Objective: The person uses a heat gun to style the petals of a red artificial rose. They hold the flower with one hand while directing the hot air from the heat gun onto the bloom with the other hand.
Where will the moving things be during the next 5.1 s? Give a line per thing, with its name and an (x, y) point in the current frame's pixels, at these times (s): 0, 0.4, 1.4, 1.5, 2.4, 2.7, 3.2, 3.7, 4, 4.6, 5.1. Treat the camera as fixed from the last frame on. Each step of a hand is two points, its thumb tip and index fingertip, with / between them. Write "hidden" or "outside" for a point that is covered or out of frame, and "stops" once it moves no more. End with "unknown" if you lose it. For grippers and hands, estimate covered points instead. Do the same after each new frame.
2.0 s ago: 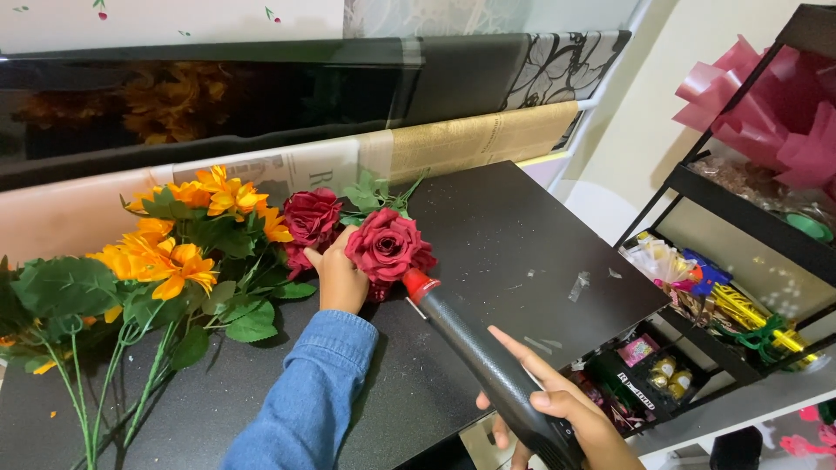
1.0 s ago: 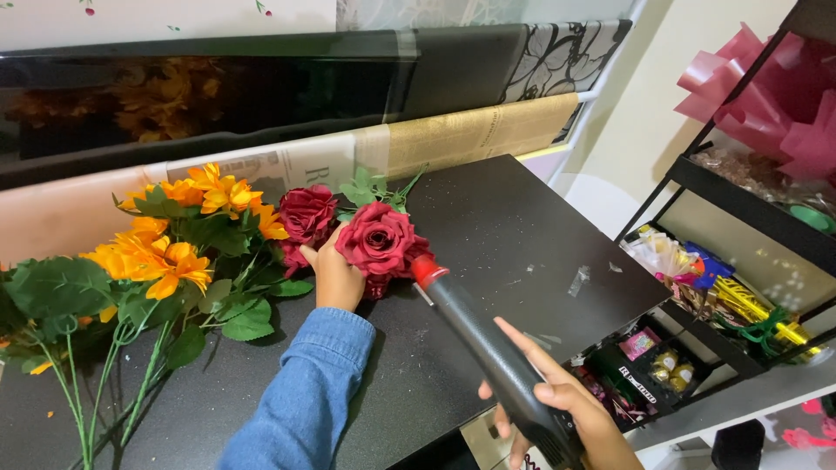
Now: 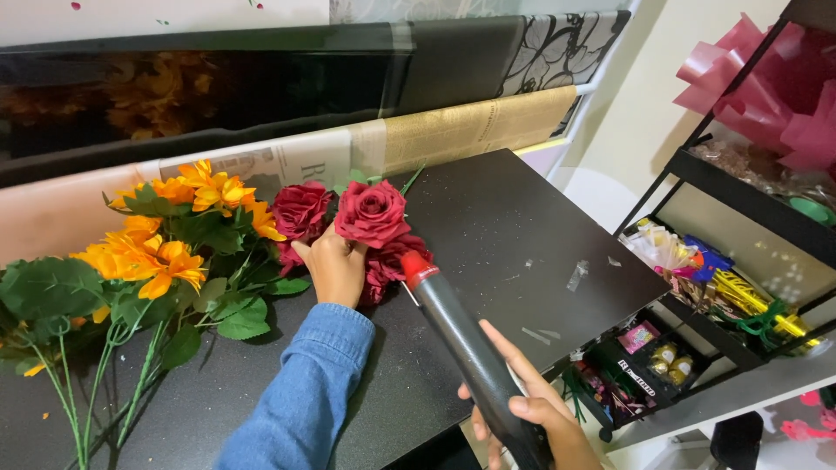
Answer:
black heat gun with red nozzle: (473, 356) (456, 349) (470, 367) (468, 371) (473, 370) (482, 366) (474, 367) (473, 366) (492, 359) (507, 343) (511, 332)
bunch of red artificial roses: (362, 222) (360, 221) (368, 233) (368, 234) (370, 235) (370, 234) (375, 234) (378, 238) (381, 239) (377, 239) (375, 242)
left hand: (368, 233)/(364, 255) (364, 234)/(355, 257) (358, 245)/(373, 236) (360, 244)/(374, 236) (367, 243)/(380, 235) (366, 243)/(379, 235) (366, 258)/(385, 258) (380, 261)/(390, 256) (390, 259)/(393, 250) (378, 256)/(393, 249) (390, 248)/(392, 258)
right hand: (512, 393)/(486, 325) (491, 384)/(469, 315) (523, 409)/(481, 342) (520, 407)/(479, 344) (525, 406)/(482, 345) (533, 406)/(488, 343) (531, 413)/(483, 346) (528, 405)/(484, 342) (542, 393)/(500, 329) (552, 368)/(502, 308) (553, 345)/(504, 292)

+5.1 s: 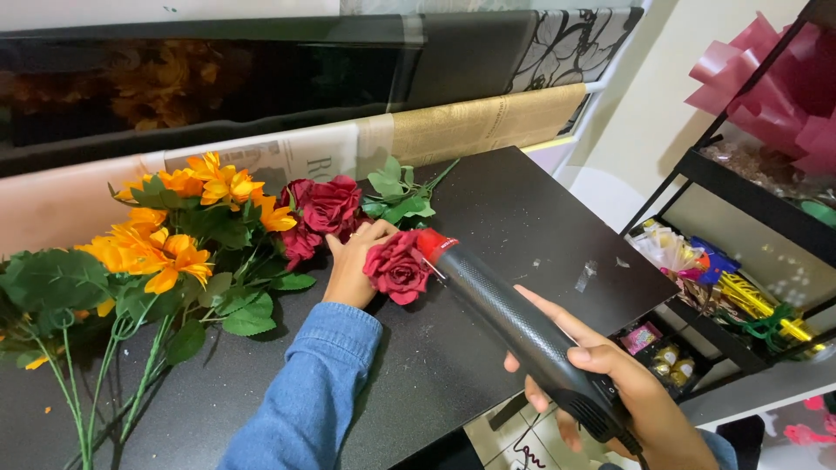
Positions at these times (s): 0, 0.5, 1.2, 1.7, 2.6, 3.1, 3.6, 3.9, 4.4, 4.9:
black heat gun with red nozzle: (522, 333) (529, 335) (525, 348) (550, 334) (545, 340) (536, 330) (537, 338) (546, 345) (535, 351) (527, 365)
left hand: (397, 244)/(399, 255) (402, 250)/(413, 247) (406, 251)/(407, 256) (406, 247)/(406, 256) (399, 252)/(406, 258) (393, 258)/(408, 246) (400, 255)/(409, 245) (403, 251)/(409, 247) (371, 234)/(390, 242) (369, 226)/(397, 237)
right hand: (567, 347)/(515, 291) (570, 353)/(517, 293) (567, 367)/(515, 303) (581, 346)/(530, 285) (586, 352)/(530, 294) (574, 341)/(524, 285) (575, 349)/(523, 295) (582, 353)/(531, 301) (577, 363)/(523, 305) (566, 381)/(515, 318)

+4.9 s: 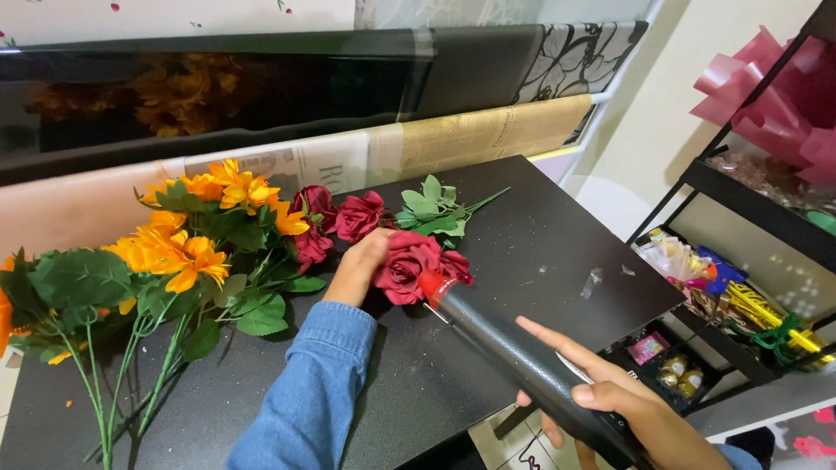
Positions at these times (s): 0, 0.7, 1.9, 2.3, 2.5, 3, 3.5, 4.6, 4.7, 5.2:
black heat gun with red nozzle: (532, 368) (540, 372) (535, 370) (550, 366) (552, 360) (548, 365) (550, 366) (551, 360) (548, 369) (543, 374)
left hand: (379, 232)/(405, 243) (406, 254)/(412, 237) (402, 253)/(423, 251) (377, 271)/(415, 257) (408, 259)/(419, 249) (406, 259)/(417, 251) (396, 257)/(417, 253) (405, 257)/(419, 254) (402, 257)/(417, 254) (394, 259)/(417, 252)
right hand: (570, 384)/(520, 323) (584, 390)/(536, 335) (574, 393)/(533, 324) (591, 389)/(548, 318) (595, 392)/(547, 319) (578, 384)/(540, 316) (579, 397)/(545, 321) (588, 390)/(544, 326) (587, 385)/(546, 321) (577, 389)/(538, 329)

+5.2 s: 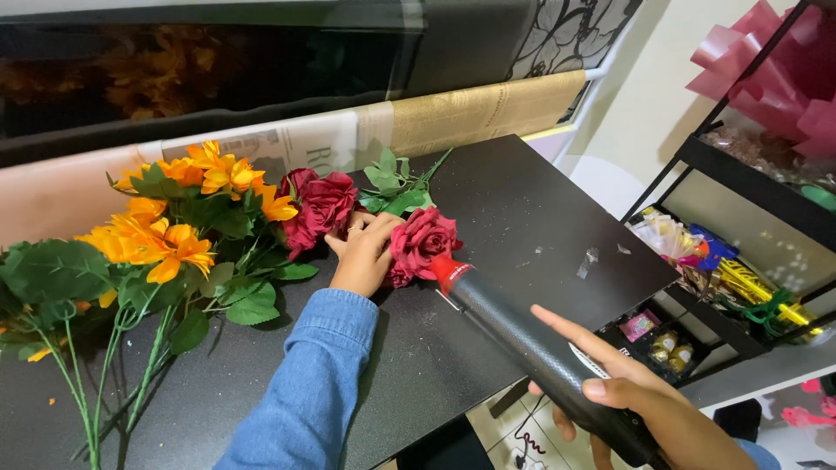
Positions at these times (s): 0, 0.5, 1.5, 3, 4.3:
black heat gun with red nozzle: (542, 356) (545, 351) (522, 365) (489, 374) (474, 370)
left hand: (387, 244)/(411, 236) (387, 244)/(411, 236) (396, 235)/(411, 238) stops
right hand: (578, 370)/(536, 311) (584, 364)/(545, 307) (569, 397)/(524, 332) (530, 431)/(513, 359) (511, 422)/(494, 348)

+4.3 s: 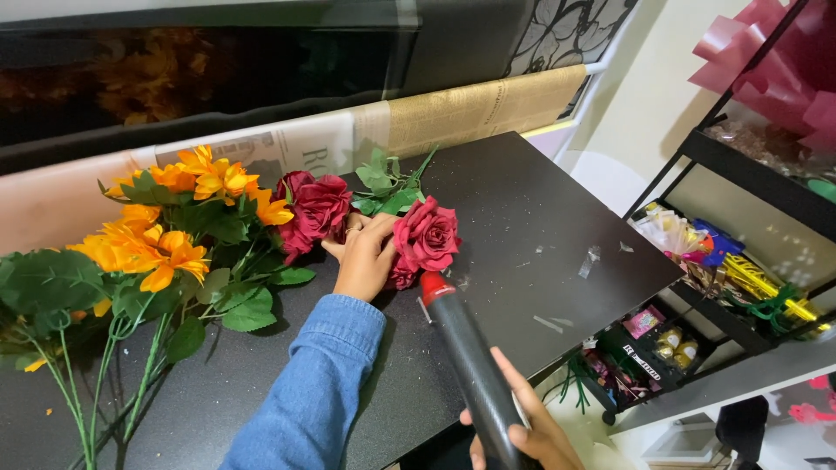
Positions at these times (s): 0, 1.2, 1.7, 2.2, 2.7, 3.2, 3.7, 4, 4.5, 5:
black heat gun with red nozzle: (475, 372) (464, 377) (515, 361) (511, 365) (498, 364) (485, 375) (486, 379) (499, 377) (506, 370) (497, 374)
left hand: (399, 233)/(410, 230) (397, 237)/(411, 229) (389, 244)/(410, 230) (394, 250)/(413, 224) stops
right hand: (513, 426)/(496, 349) (525, 441)/(494, 359) (568, 425)/(540, 340) (571, 419)/(532, 342) (555, 424)/(513, 344) (547, 432)/(506, 355) (547, 447)/(510, 365) (560, 440)/(519, 361) (570, 432)/(527, 348) (561, 439)/(519, 356)

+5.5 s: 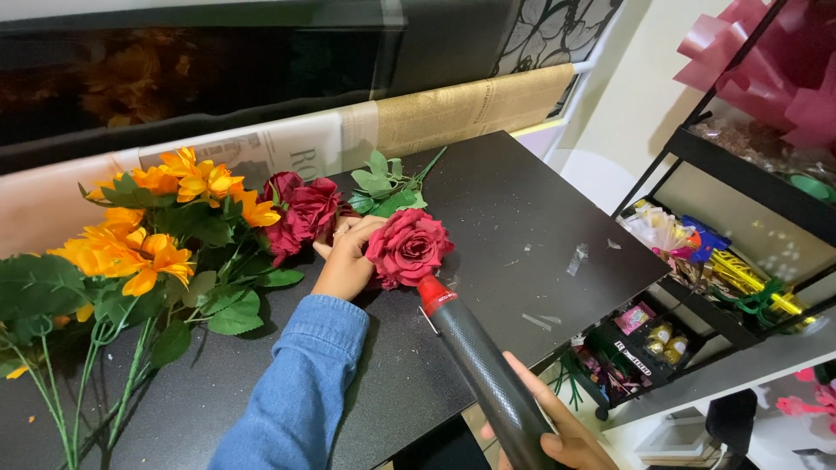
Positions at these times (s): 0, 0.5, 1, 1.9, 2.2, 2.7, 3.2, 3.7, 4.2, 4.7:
black heat gun with red nozzle: (486, 375) (483, 358) (474, 368) stops
right hand: (544, 431)/(507, 357) (540, 416)/(502, 334) (525, 412)/(490, 346) (528, 421)/(492, 353) (528, 424)/(491, 356) (526, 428)/(491, 354) (528, 423)/(493, 355) (522, 418)/(488, 352) stops

